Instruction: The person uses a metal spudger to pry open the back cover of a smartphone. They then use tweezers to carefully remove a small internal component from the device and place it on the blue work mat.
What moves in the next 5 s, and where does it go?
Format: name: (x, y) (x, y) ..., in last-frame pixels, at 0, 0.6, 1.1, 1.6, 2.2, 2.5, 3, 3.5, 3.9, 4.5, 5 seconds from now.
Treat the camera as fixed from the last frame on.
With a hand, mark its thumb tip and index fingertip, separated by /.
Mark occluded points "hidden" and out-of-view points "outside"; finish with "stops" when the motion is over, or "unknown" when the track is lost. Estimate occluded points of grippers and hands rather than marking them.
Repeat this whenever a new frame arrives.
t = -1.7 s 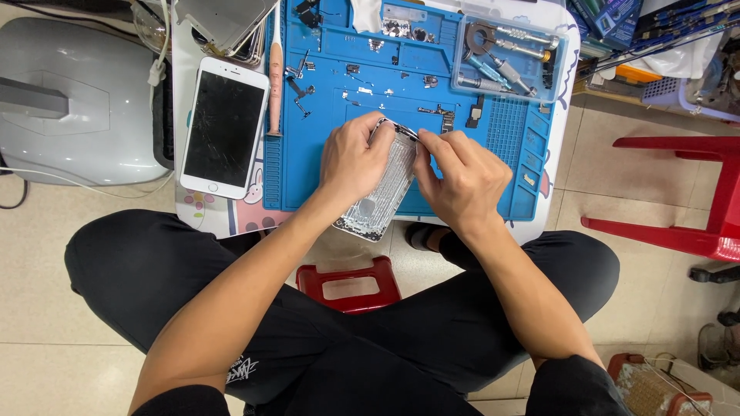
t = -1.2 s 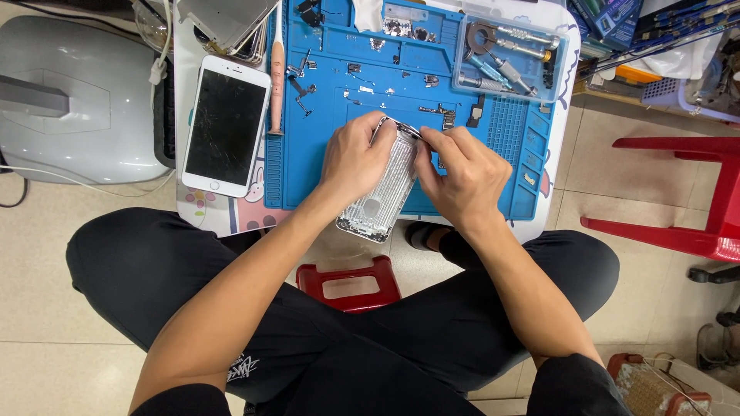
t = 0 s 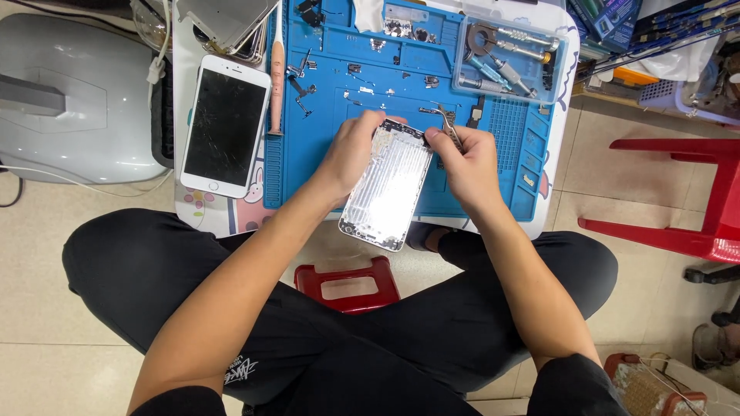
silver phone back housing: (386, 187) (404, 175) (412, 170) (405, 162) (422, 109) (421, 108) (414, 141) (396, 146) (404, 141) stops
curved metal tweezers: (451, 129) (437, 125) (432, 125) (464, 111) (488, 124) (483, 127) (462, 129) (519, 105) (537, 86) (557, 116) (533, 107)
left hand: (387, 122)/(401, 136) (381, 108)/(398, 112) (390, 105)/(397, 115) (380, 96)/(399, 101) (382, 108)/(392, 98) (385, 92)/(395, 88) (389, 111)/(398, 112) (376, 119)/(387, 122) (393, 121)/(396, 117) (382, 110)/(384, 125) (388, 114)/(389, 122)
right hand: (429, 130)/(444, 163) (422, 134)/(432, 160) (413, 136)/(423, 160) (441, 119)/(443, 147) (471, 107)/(458, 121) (461, 111)/(453, 120) (434, 128)/(432, 132) (499, 94)/(492, 98) (543, 83)/(537, 93) (590, 91)/(574, 99) (536, 115)/(536, 128)

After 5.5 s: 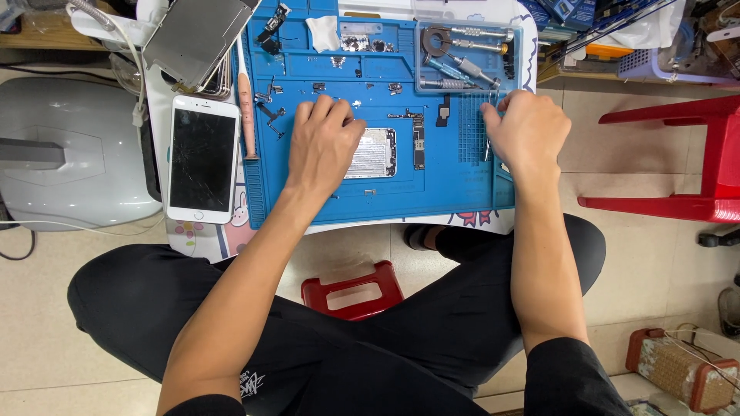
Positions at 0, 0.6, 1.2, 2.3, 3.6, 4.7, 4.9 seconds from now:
curved metal tweezers: (489, 139) (488, 133) (452, 133) (409, 150) (503, 91) (495, 125) (495, 125)
left hand: (357, 126)/(357, 132) (381, 180)/(383, 138) (383, 178)/(380, 159) (384, 177)/(382, 158) (384, 176)/(390, 150) (320, 81)/(288, 54) (318, 80)/(286, 49)
right hand: (492, 106)/(504, 116) (493, 107)/(508, 110) (439, 129)/(434, 128) (410, 151)/(414, 151) (502, 90)/(512, 92) (481, 85)/(493, 92) (481, 81)/(488, 88)

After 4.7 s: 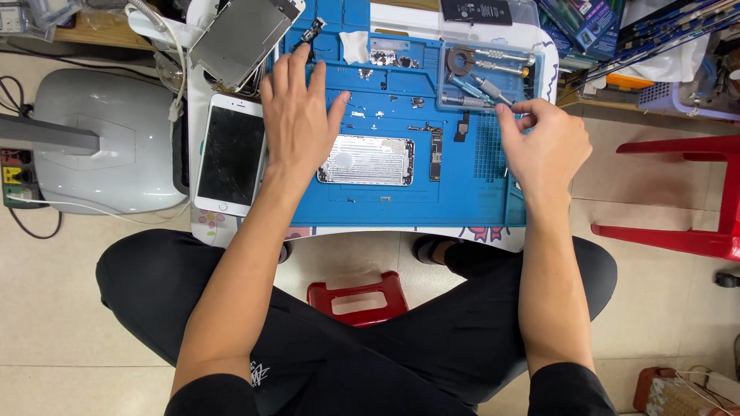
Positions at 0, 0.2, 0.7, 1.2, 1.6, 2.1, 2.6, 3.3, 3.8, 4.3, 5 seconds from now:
black flex cable assembly: (310, 35) (312, 37) (421, 88) (431, 146) (414, 144) (406, 152) (401, 160) stops
left hand: (349, 90)/(321, 63) (347, 89)/(320, 58) (374, 109)/(399, 93) (391, 124)/(405, 148) (399, 141)/(393, 155) (399, 175)/(406, 123) (396, 177)/(406, 153) (397, 179)/(407, 156) (394, 177)/(405, 153) (391, 177)/(402, 150) (391, 174)/(402, 148)
right hand: (502, 105)/(513, 112) (502, 100)/(508, 108) (475, 112)/(456, 114) (435, 138)/(416, 130) (416, 152)/(410, 146) (403, 159)/(406, 149) (411, 164)/(411, 154) stops

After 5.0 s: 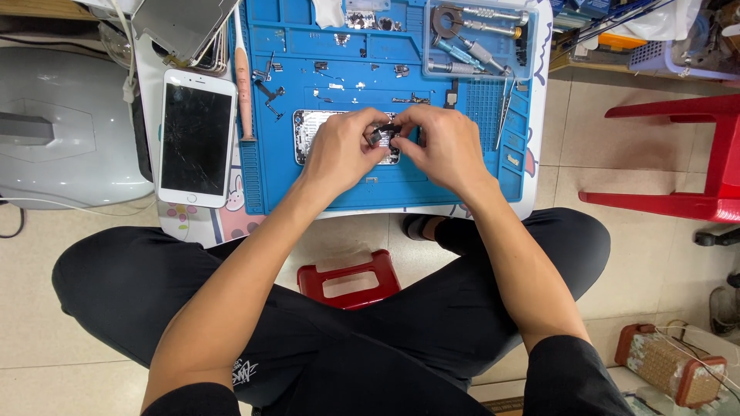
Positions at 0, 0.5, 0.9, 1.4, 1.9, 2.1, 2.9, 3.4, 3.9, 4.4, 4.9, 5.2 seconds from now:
left hand: (377, 151)/(387, 122) (378, 152)/(389, 122) (377, 152)/(388, 123) (379, 152)/(388, 122) (382, 159)/(391, 110) (381, 158)/(387, 102) (381, 157)/(387, 110) (383, 157)/(386, 110) (383, 157)/(385, 110) (382, 158)/(386, 111) stops
right hand: (401, 140)/(395, 126) (402, 141)/(396, 126) (398, 142)/(394, 127) (399, 141)/(395, 126) (402, 141)/(395, 112) (403, 142)/(395, 113) (404, 156)/(402, 158) (408, 161)/(406, 157) (404, 164)/(401, 156) (403, 163)/(398, 152) (403, 163)/(395, 153) (400, 164)/(392, 158)

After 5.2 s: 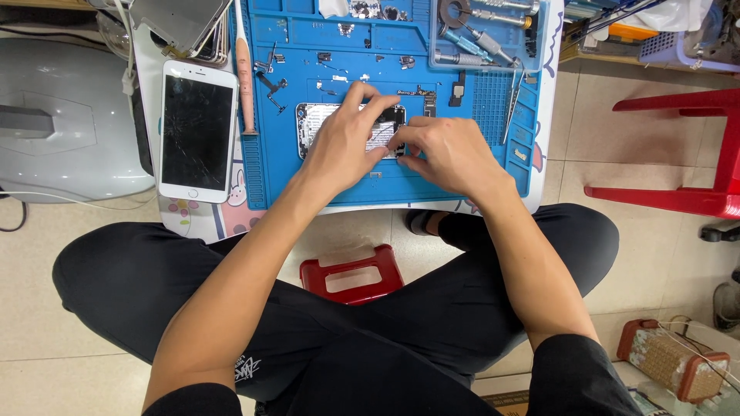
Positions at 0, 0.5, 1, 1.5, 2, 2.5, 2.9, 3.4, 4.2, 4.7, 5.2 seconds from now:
left hand: (380, 153)/(396, 103) (380, 153)/(395, 105) (380, 152)/(391, 107) (380, 155)/(391, 109) (381, 153)/(391, 109) (382, 153)/(392, 111) (381, 154)/(393, 112) (382, 153)/(392, 111) (386, 149)/(392, 119) stops
right hand: (405, 159)/(397, 152) (407, 156)/(399, 149) (406, 157)/(399, 152) (420, 114)/(424, 106) (410, 126)/(412, 122) (403, 133)/(412, 138) (404, 136)/(412, 146) (408, 133)/(405, 130) stops

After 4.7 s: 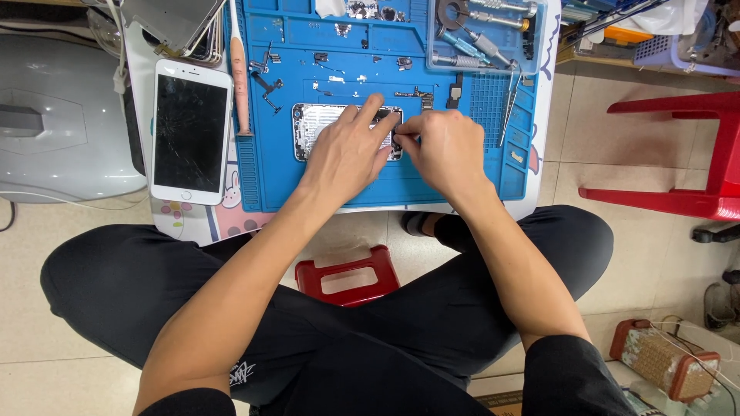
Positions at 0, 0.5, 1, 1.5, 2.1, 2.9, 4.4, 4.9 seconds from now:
right hand: (409, 140)/(404, 134) (408, 139)/(403, 133) (407, 138)/(403, 133) (409, 137)/(404, 135) (418, 153)/(408, 131) (403, 133)/(408, 143) stops

